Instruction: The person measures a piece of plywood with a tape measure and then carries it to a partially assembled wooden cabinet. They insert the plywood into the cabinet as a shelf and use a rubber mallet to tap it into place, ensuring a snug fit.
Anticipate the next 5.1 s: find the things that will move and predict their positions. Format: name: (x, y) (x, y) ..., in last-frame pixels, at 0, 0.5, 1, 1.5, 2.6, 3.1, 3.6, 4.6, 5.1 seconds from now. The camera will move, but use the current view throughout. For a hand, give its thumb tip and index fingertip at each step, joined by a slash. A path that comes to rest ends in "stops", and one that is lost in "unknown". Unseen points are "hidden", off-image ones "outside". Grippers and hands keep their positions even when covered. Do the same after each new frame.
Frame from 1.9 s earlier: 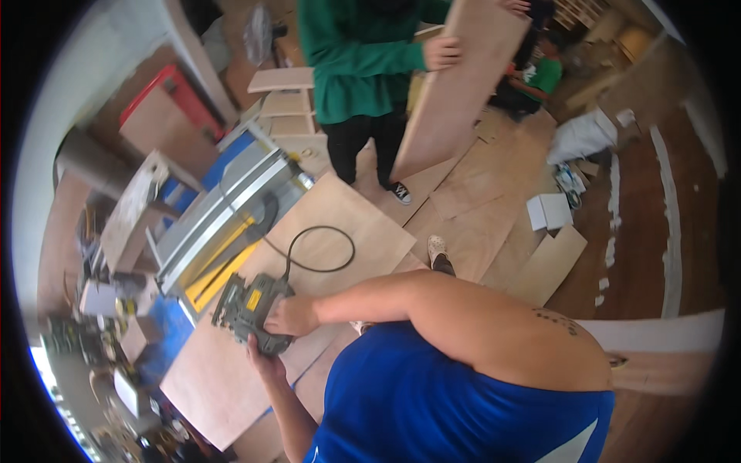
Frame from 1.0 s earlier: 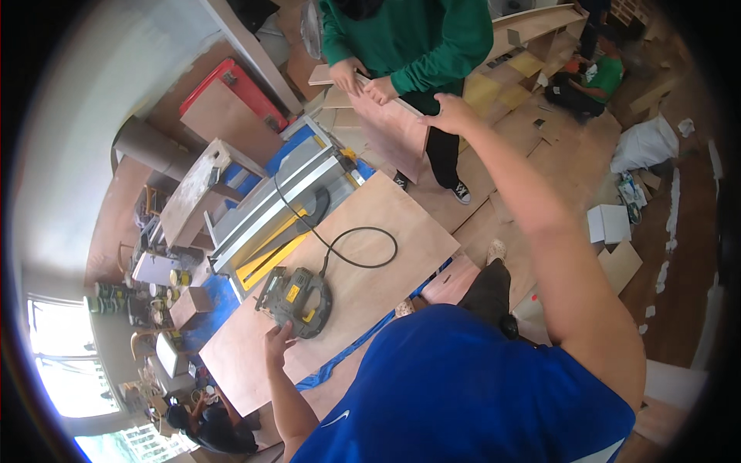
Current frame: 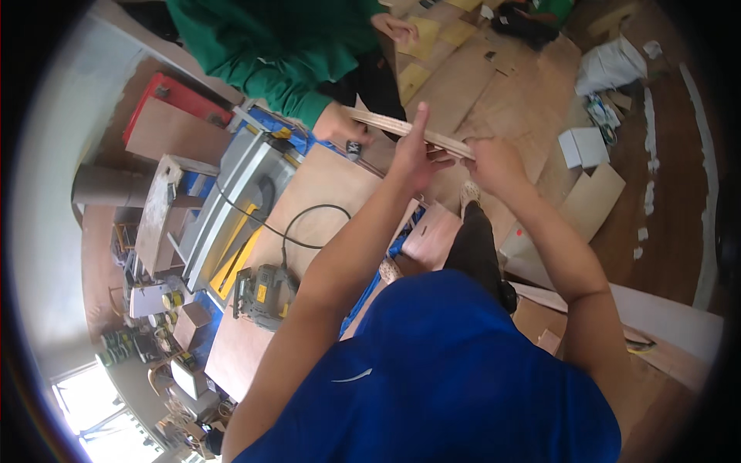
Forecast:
rectangular plywood shelf panel: (408, 133) (470, 172) (488, 132) (499, 103) (408, 147) (355, 206) stops
black tape measure with green blade: (507, 297) (507, 297) (507, 297) (507, 297) hidden hidden (485, 293) (386, 238) (389, 230)
left hand: (423, 109)/(437, 131) (453, 184)/(456, 171) (421, 178)/(429, 166) (371, 200)/(372, 187) (323, 226)/(328, 222) (284, 297)/(294, 291) (290, 312)/(278, 311) (388, 249)/(367, 217) (380, 236)/(388, 236)
right hand: (466, 162)/(472, 150) (543, 204)/(528, 213) (543, 160)/(530, 153) (555, 140)/(548, 133) (464, 167)/(453, 161) (398, 228)/(397, 236) (478, 295)/(482, 271) (382, 225)/(375, 227) (463, 121)/(461, 121)

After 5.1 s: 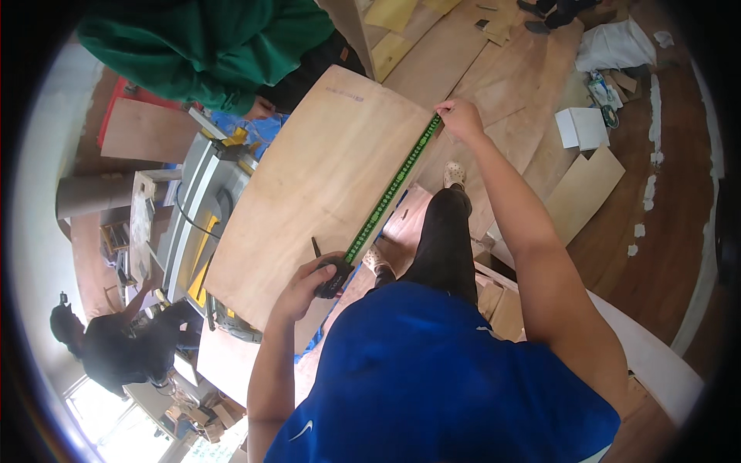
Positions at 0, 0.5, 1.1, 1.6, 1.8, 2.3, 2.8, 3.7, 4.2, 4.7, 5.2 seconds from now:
black tape measure with green blade: (331, 275) (312, 297) (282, 372) (283, 375) (282, 374) (281, 375) (280, 377) (280, 376) (279, 377) (261, 383) (261, 384)
left hand: (332, 266)/(345, 257) (323, 295)/(329, 282) (286, 383)/(289, 358) (282, 382)/(293, 362) (278, 377)/(294, 361) stops
right hand: (440, 108)/(438, 106) (443, 117)/(443, 120) (457, 99)/(456, 104) (455, 97)/(459, 107) (451, 98)/(458, 109) (449, 101)/(456, 111) (446, 103)/(452, 112) (448, 104)/(451, 109) (447, 104)/(452, 109) (323, 326)/(319, 321) (332, 306)/(328, 303)

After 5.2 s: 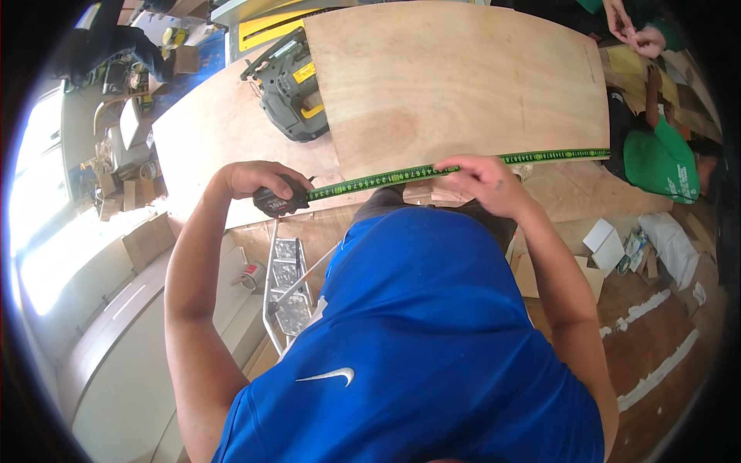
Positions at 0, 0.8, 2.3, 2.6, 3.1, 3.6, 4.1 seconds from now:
right hand: (452, 180)/(442, 171) (572, 150)/(570, 166) (570, 149)/(571, 158) stops

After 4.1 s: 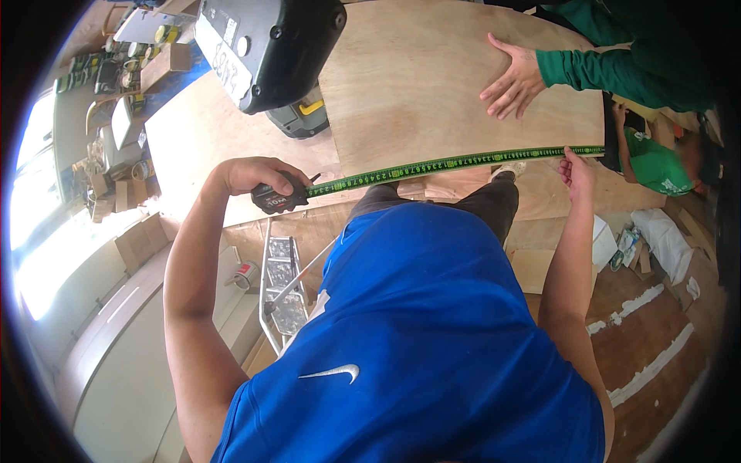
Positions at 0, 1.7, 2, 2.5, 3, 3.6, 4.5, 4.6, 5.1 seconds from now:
black tape measure with green blade: (279, 193) (279, 194) (278, 193) (279, 196) (278, 198) (277, 199) (261, 196) (258, 193) (234, 145)
left hand: (286, 193)/(309, 191) (287, 195)/(308, 190) (287, 196)/(308, 190) (289, 196)/(307, 189) (284, 193)/(297, 181) (282, 191)/(297, 181) (263, 206)/(284, 191) (261, 204)/(282, 189) (233, 152)/(257, 132)
right hand: (564, 146)/(565, 154) (565, 145)/(565, 154) (565, 145)/(565, 154) (565, 145)/(565, 155) (564, 146)/(565, 155) (565, 144)/(565, 154) (564, 146)/(564, 154) (569, 141)/(567, 150) (566, 54)/(567, 64)

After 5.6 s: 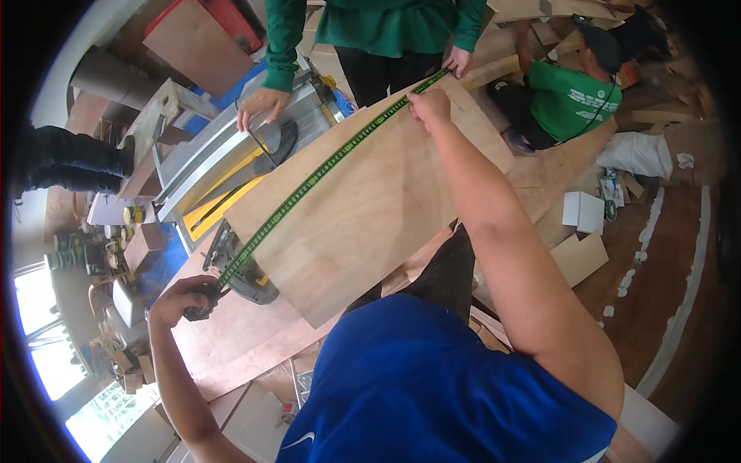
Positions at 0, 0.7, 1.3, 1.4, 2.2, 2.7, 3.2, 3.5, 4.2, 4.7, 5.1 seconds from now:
black tape measure with green blade: (200, 301) (187, 268) (187, 259) (188, 258) (187, 257) (186, 258) (186, 259) (186, 259) (190, 257) (182, 287) (190, 320)
left hand: (205, 303)/(217, 287) (189, 272)/(201, 257) (188, 252)/(205, 243) (189, 252)/(204, 244) (190, 251)/(206, 244) (189, 251)/(205, 243) (189, 253)/(204, 244) (190, 253)/(204, 243) (198, 255)/(207, 243) (194, 286)/(198, 271) (206, 308)/(199, 281)
right hand: (408, 98)/(413, 103) (416, 97)/(419, 101) (408, 92)/(417, 100) (408, 91)/(418, 100) (409, 92)/(418, 102) (409, 93)/(417, 102) (408, 92)/(417, 101) (408, 92)/(417, 101) (412, 91)/(420, 97) (426, 83)/(424, 88) (471, 94)/(465, 94)

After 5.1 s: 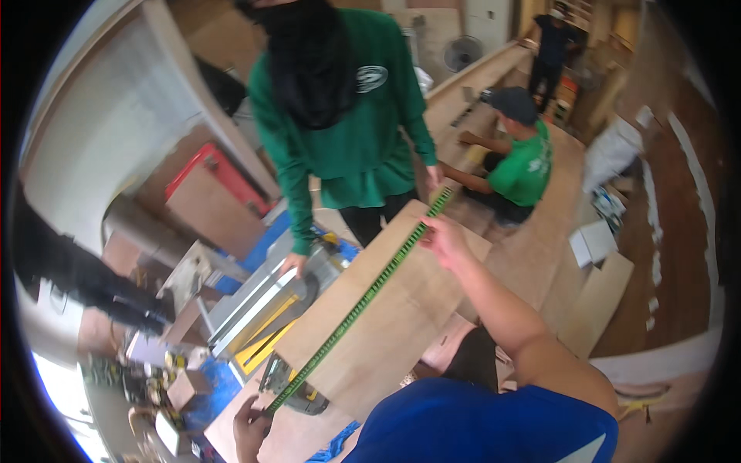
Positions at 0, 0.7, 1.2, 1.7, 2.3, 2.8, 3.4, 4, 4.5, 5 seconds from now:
black tape measure with green blade: (256, 419) (458, 312) (542, 374) (521, 385) (515, 383) (510, 380) (509, 382) (506, 382) (512, 389) hidden
left hand: (267, 419)/(258, 401) (467, 326)/(453, 275) (523, 377)/(516, 364) (499, 393)/(494, 387) (508, 400)/(507, 395) (485, 388)/(483, 382) (496, 381)/(493, 372) (496, 380)/(494, 374) (500, 366)/(498, 357) (310, 387)/(308, 390)
right hand: (424, 216)/(421, 218) (484, 319)/(476, 300) (548, 358)/(542, 358) (528, 370)/(520, 373) (522, 366)/(516, 366) (517, 373)/(517, 368) (516, 374)/(515, 372) (514, 373)/(511, 384) (512, 364)/(518, 365) (476, 286)/(471, 294)

